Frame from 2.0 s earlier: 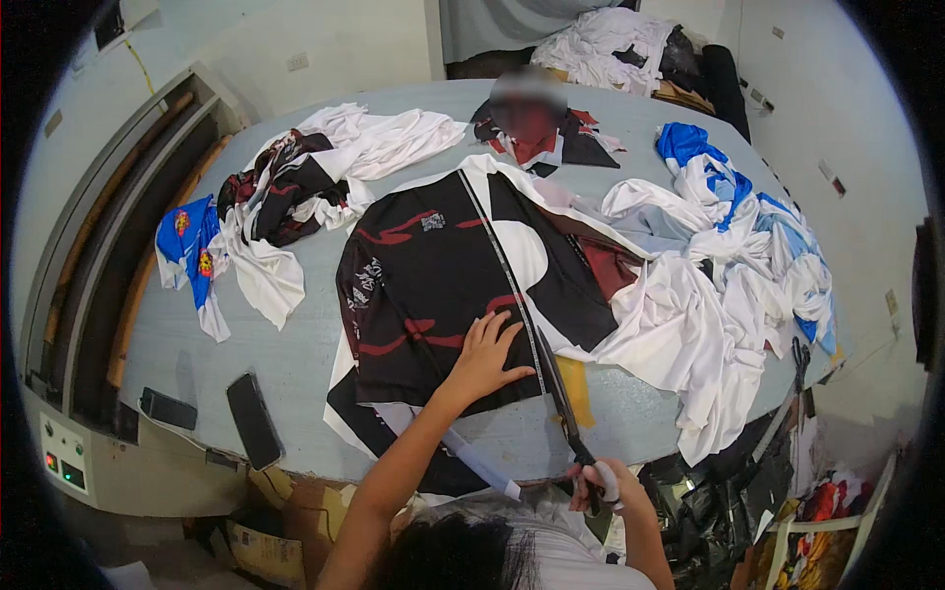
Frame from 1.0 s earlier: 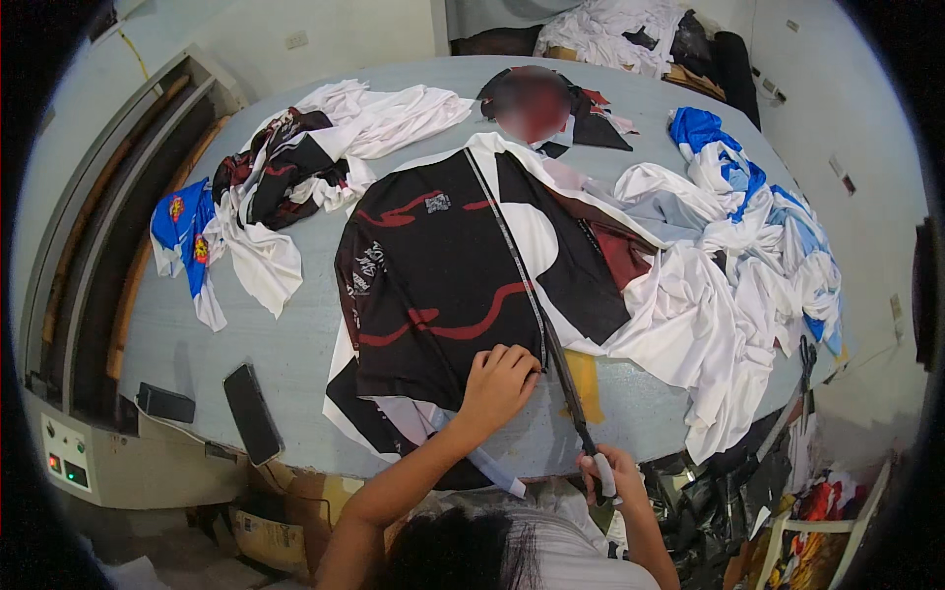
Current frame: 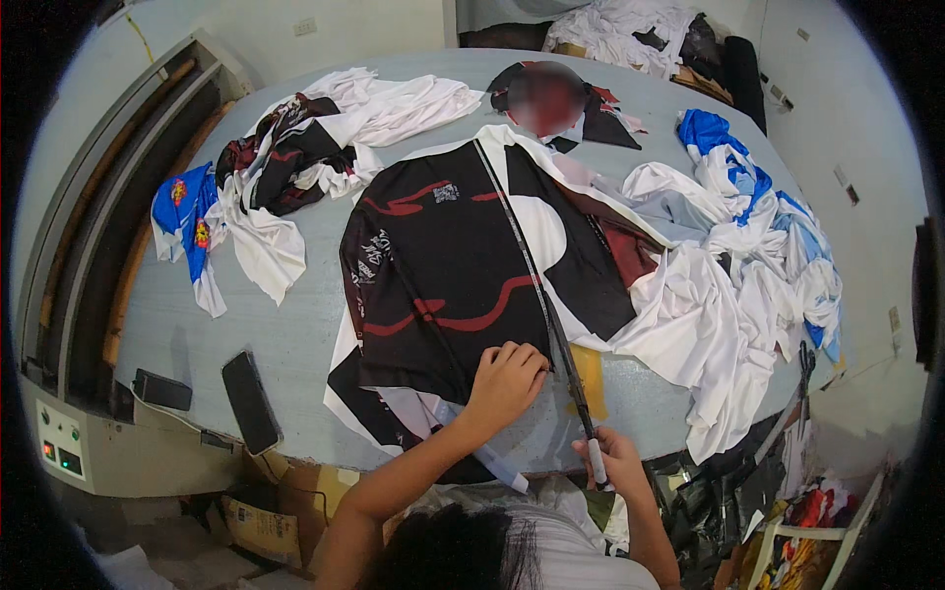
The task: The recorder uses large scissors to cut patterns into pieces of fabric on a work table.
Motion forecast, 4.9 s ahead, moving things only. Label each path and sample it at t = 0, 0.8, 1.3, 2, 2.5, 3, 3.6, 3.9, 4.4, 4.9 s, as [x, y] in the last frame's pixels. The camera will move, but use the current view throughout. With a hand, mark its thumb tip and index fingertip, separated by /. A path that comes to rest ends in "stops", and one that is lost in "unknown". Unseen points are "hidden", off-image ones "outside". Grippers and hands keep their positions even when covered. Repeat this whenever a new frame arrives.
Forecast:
large black scissors with wrapped handle: [580, 401] [576, 378] [571, 359] [564, 333] [564, 327] [558, 309] [546, 287] [545, 287] [543, 279] [543, 278]
right hand: [577, 444]/[582, 449] [575, 420]/[576, 426] [568, 399]/[580, 413] [566, 376]/[578, 392] [569, 365]/[578, 381] [562, 345]/[577, 365] [547, 317]/[560, 339] [548, 318]/[562, 339] [543, 307]/[557, 330] [545, 304]/[558, 324]

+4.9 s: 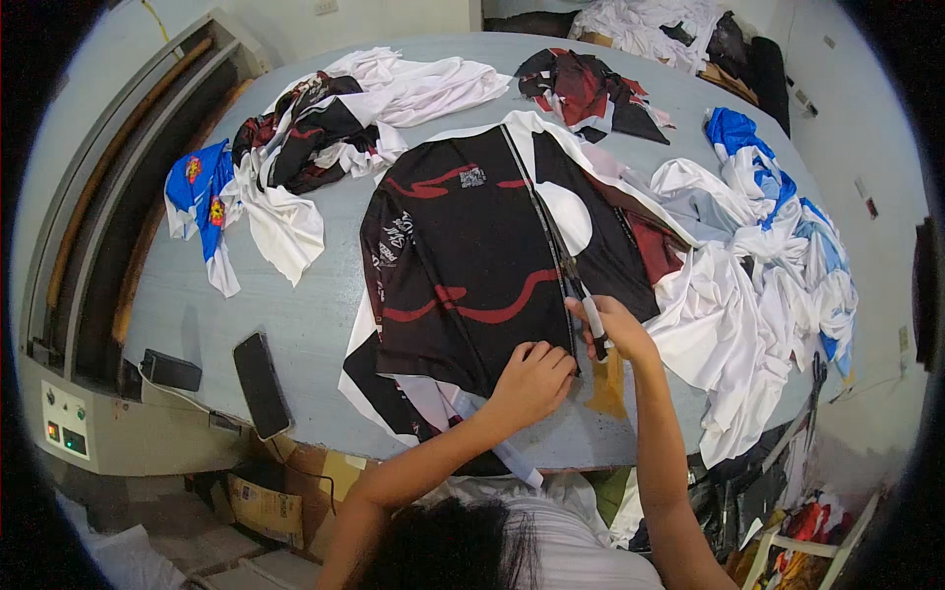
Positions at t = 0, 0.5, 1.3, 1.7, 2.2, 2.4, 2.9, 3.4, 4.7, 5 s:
large black scissors with wrapped handle: [570, 270] [565, 255] [566, 258] [582, 323] [603, 395] [602, 395] [606, 405] [643, 459] [645, 430] [644, 425]
black and red printed white fabric: [517, 264] [521, 263] [520, 268] [521, 270] [541, 298] [542, 300] [540, 293] [582, 266] [549, 254] [557, 252]
left hand: [568, 380]/[570, 369] [568, 379]/[569, 368] [570, 380]/[571, 370] [569, 386]/[569, 371] [549, 441]/[546, 433] [561, 423]/[555, 413] [601, 282]/[573, 236] [682, 260]/[673, 235] [650, 234]/[637, 201] [615, 201]/[601, 187]
right hand: [570, 297]/[582, 318] [562, 274]/[573, 302] [564, 283]/[575, 305] [579, 350]/[586, 367] [606, 437]/[607, 449] [605, 446]/[606, 453] [605, 456]/[605, 460] [653, 496]/[651, 487] [648, 472]/[649, 482] [660, 461]/[654, 468]

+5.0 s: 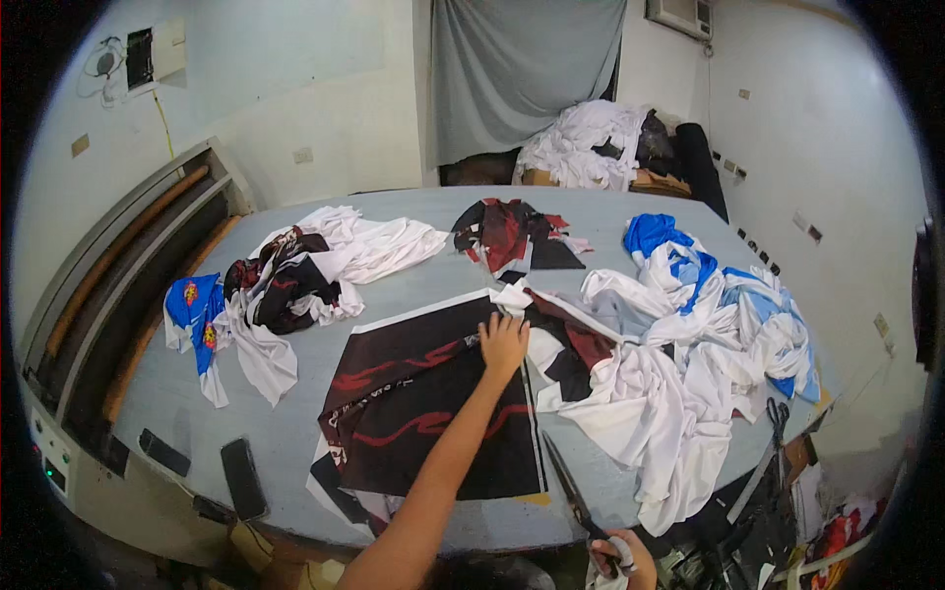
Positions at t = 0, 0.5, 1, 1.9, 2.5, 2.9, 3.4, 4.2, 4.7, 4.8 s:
large black scissors with wrapped handle: [580, 510] [583, 509] [616, 493] [557, 445] [552, 458] [530, 462] [536, 475] [527, 473] stops
black and red printed white fabric: [487, 381] [479, 393] [475, 397] [461, 395] [460, 398] [453, 404] [453, 404] [460, 390] [465, 403] [466, 404]
left hand: [532, 330]/[520, 321] [506, 399]/[484, 363] [499, 384]/[474, 355] [486, 371]/[479, 347] [495, 396]/[474, 351] [485, 417]/[468, 357] [479, 416]/[464, 370] [540, 325]/[534, 315] [674, 480]/[684, 464] [671, 488]/[682, 478]
right hand: [602, 537]/[601, 545] [589, 541]/[593, 554] [623, 541]/[614, 560] [588, 468]/[570, 487] [569, 486]/[567, 502] [534, 498]/[544, 508] [552, 507]/[554, 509] [551, 510]/[550, 498] [545, 510]/[545, 493] [544, 512]/[542, 496]

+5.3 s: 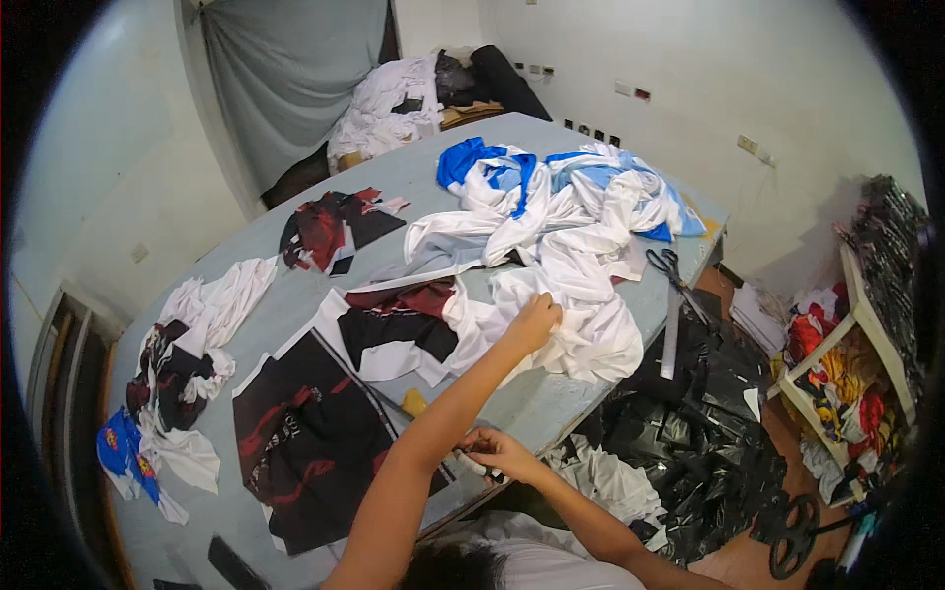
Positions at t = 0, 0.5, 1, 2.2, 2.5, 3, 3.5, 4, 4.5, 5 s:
large black scissors with wrapped handle: [455, 454] [435, 432] [439, 434] [438, 435] [441, 436] [451, 558] [671, 297] [637, 327] [602, 343] [537, 403]
black and red printed white fabric: [354, 403] [353, 404] [347, 409] [351, 411] [351, 411] [351, 411] [351, 411] [351, 411] [351, 411] [330, 413]
left hand: [552, 334]/[559, 318] [336, 355]/[321, 335] [367, 389]/[342, 366] [367, 389]/[343, 366] unknown
right hand: [468, 454]/[463, 444] [471, 453]/[474, 459] [468, 457]/[478, 458] [465, 458]/[472, 459] [468, 455]/[473, 459] [505, 543]/[497, 535] [685, 322]/[681, 337] [667, 350]/[660, 359] [630, 362]/[630, 378] [595, 410]/[599, 433]

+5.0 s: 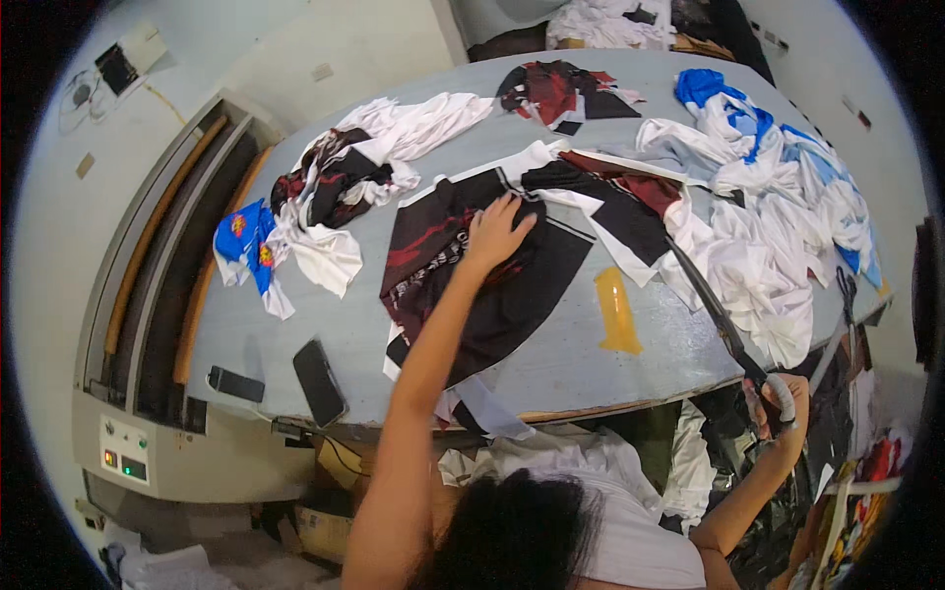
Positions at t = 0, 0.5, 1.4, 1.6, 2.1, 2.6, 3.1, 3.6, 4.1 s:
large black scissors with wrapped handle: [729, 339] [717, 343] hidden hidden [813, 338] [849, 420] [786, 336] [674, 332] [632, 354]
black and red printed white fabric: [509, 258] [522, 246] [540, 245] [536, 241] [555, 243] [575, 247] [536, 258] [529, 259] [529, 263]
left hand: [533, 227]/[511, 203] [594, 250]/[545, 210] [560, 265]/[548, 221] [565, 282]/[560, 227] [693, 293]/[681, 241] [794, 234]/[792, 204] [589, 263]/[564, 221] [574, 253]/[574, 232] [577, 285]/[558, 232]
right hand: [772, 374]/[762, 400] [755, 382]/[749, 410] [910, 275]/[905, 258] [915, 310]/[908, 286] [821, 371]/[799, 373] [846, 435]/[833, 429] [778, 369]/[771, 366] [682, 369]/[677, 374] [643, 398]/[648, 405]

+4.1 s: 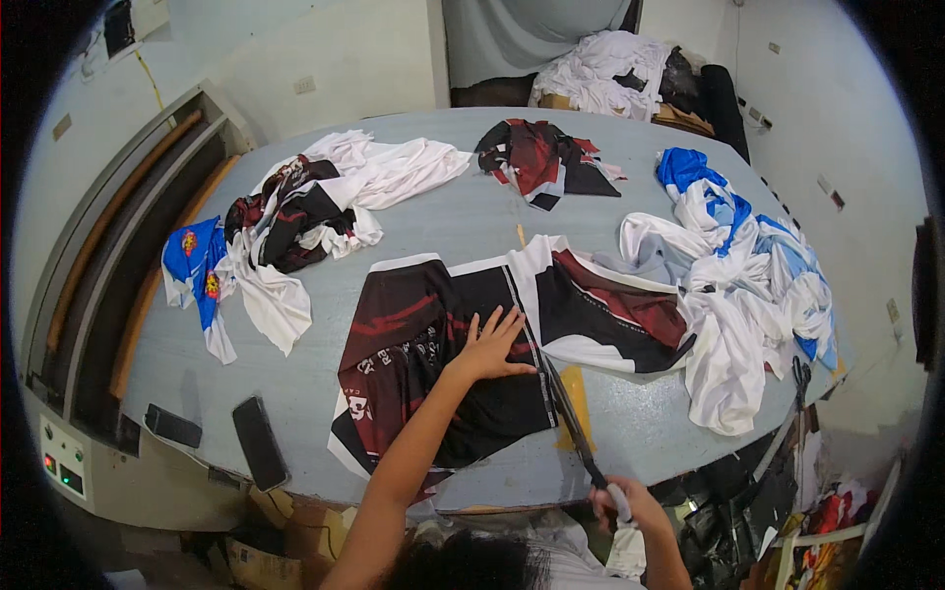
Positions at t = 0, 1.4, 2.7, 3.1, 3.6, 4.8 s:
large black scissors with wrapped handle: [583, 445] [572, 424] [615, 454] [636, 432] stops
black and red printed white fabric: [487, 347] [487, 345] [487, 345] [476, 335] [520, 325] [565, 361]
left hand: [534, 375]/[521, 316] [537, 375]/[519, 316] [515, 371]/[496, 307] [500, 337]/[477, 279] [613, 358]/[631, 335] [565, 419]/[587, 412]
right hand: [593, 494]/[596, 498] [574, 470]/[587, 478] [649, 508]/[655, 488] [696, 410]/[714, 388] [816, 409]/[817, 416] [755, 562]/[766, 570]

